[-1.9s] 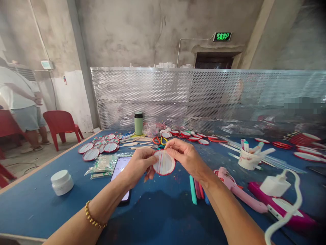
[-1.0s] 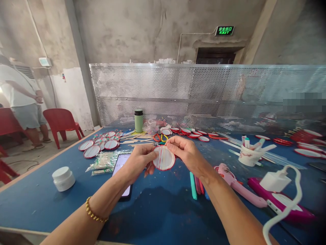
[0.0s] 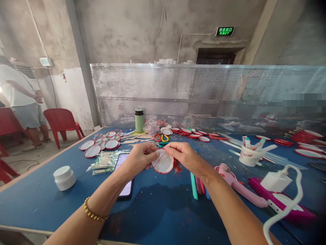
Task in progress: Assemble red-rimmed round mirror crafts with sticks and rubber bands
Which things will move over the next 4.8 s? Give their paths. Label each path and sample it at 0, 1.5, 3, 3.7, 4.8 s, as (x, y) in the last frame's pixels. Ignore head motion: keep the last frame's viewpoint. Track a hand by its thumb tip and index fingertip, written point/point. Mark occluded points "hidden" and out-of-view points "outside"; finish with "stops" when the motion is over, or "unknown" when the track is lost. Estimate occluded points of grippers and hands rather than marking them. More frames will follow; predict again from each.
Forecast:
red-rimmed round mirror with rubber bands: (163, 161) (161, 146) (165, 154) (167, 165) (167, 166)
left hand: (163, 154)/(160, 156) (148, 145)/(158, 141) (157, 149)/(161, 148) (163, 153)/(163, 155) (162, 152)/(164, 156)
right hand: (163, 148)/(164, 157) (173, 146)/(162, 138) (168, 154)/(171, 160) (170, 164)/(172, 171) (170, 166)/(172, 173)

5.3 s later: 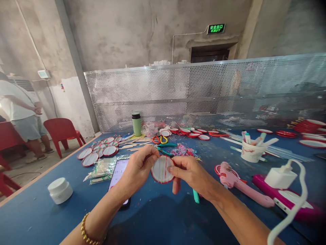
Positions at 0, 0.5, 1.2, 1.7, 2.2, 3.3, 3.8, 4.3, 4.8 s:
left hand: (155, 155)/(158, 160) (158, 158)/(158, 161) (160, 154)/(161, 160) (161, 154)/(157, 161) (160, 153)/(159, 163) (161, 153)/(162, 164) (160, 151)/(166, 166) (158, 148)/(162, 160) (159, 152)/(157, 163)

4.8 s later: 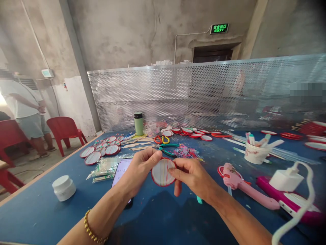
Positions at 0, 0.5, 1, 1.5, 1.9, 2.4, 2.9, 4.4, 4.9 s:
red-rimmed round mirror with rubber bands: (164, 172) (164, 173) (164, 172) (165, 159) (166, 160) (166, 160) (164, 163) (167, 165) (169, 167)
left hand: (162, 152)/(161, 163) (163, 153)/(161, 164) (161, 149)/(163, 162) (155, 158)/(160, 160) (153, 155)/(163, 152) (155, 159)/(164, 156) (156, 159)/(164, 160) (154, 158)/(164, 160) (157, 161)/(166, 161)
right hand: (167, 170)/(172, 178) (166, 170)/(172, 179) (167, 170)/(172, 179) (176, 161)/(170, 162) (179, 165)/(171, 157) (173, 171)/(169, 169) (173, 171)/(166, 168) (173, 173)/(172, 166) (168, 177)/(169, 171)

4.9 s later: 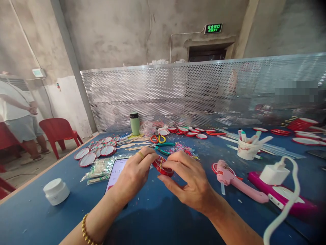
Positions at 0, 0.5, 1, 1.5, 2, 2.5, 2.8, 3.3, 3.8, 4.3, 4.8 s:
right hand: (162, 176)/(162, 170) (162, 178)/(165, 168) (166, 175)/(164, 166) (168, 181)/(162, 174) (165, 177)/(163, 176) (165, 178)/(160, 177) (163, 178)/(161, 177) (161, 178)/(163, 174) (160, 177)/(163, 176) (160, 177)/(162, 170) (159, 177)/(164, 173)

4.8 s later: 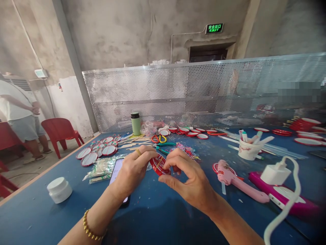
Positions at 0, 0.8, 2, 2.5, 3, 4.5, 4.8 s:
red-rimmed round mirror with rubber bands: (159, 165) (159, 163) hidden (165, 165) stops
right hand: (160, 177)/(165, 173) (167, 170)/(162, 170) (189, 145)/(186, 144) (203, 140)/(199, 138) (211, 153)/(206, 151) (194, 161)/(192, 162) (196, 158)/(194, 159)

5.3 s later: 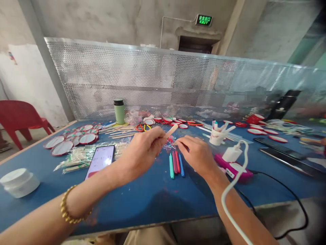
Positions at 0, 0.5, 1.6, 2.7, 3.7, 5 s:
flat wooden craft stick: (170, 133) (156, 155) (162, 154) hidden (160, 164) (157, 151)
coral red marker pen: (178, 162) (178, 162) (173, 163) (199, 155) (188, 156) (185, 159)
left hand: (164, 139)/(160, 148) (160, 163)/(160, 158) (161, 160)/(161, 165) (167, 161)/(170, 169) (167, 154)/(164, 159) (161, 151)/(165, 155)
right hand: (177, 142)/(176, 145) (189, 155)/(188, 160) (179, 162)/(172, 161) (194, 150)/(189, 150) (176, 149)/(172, 147) (174, 150)/(170, 151)

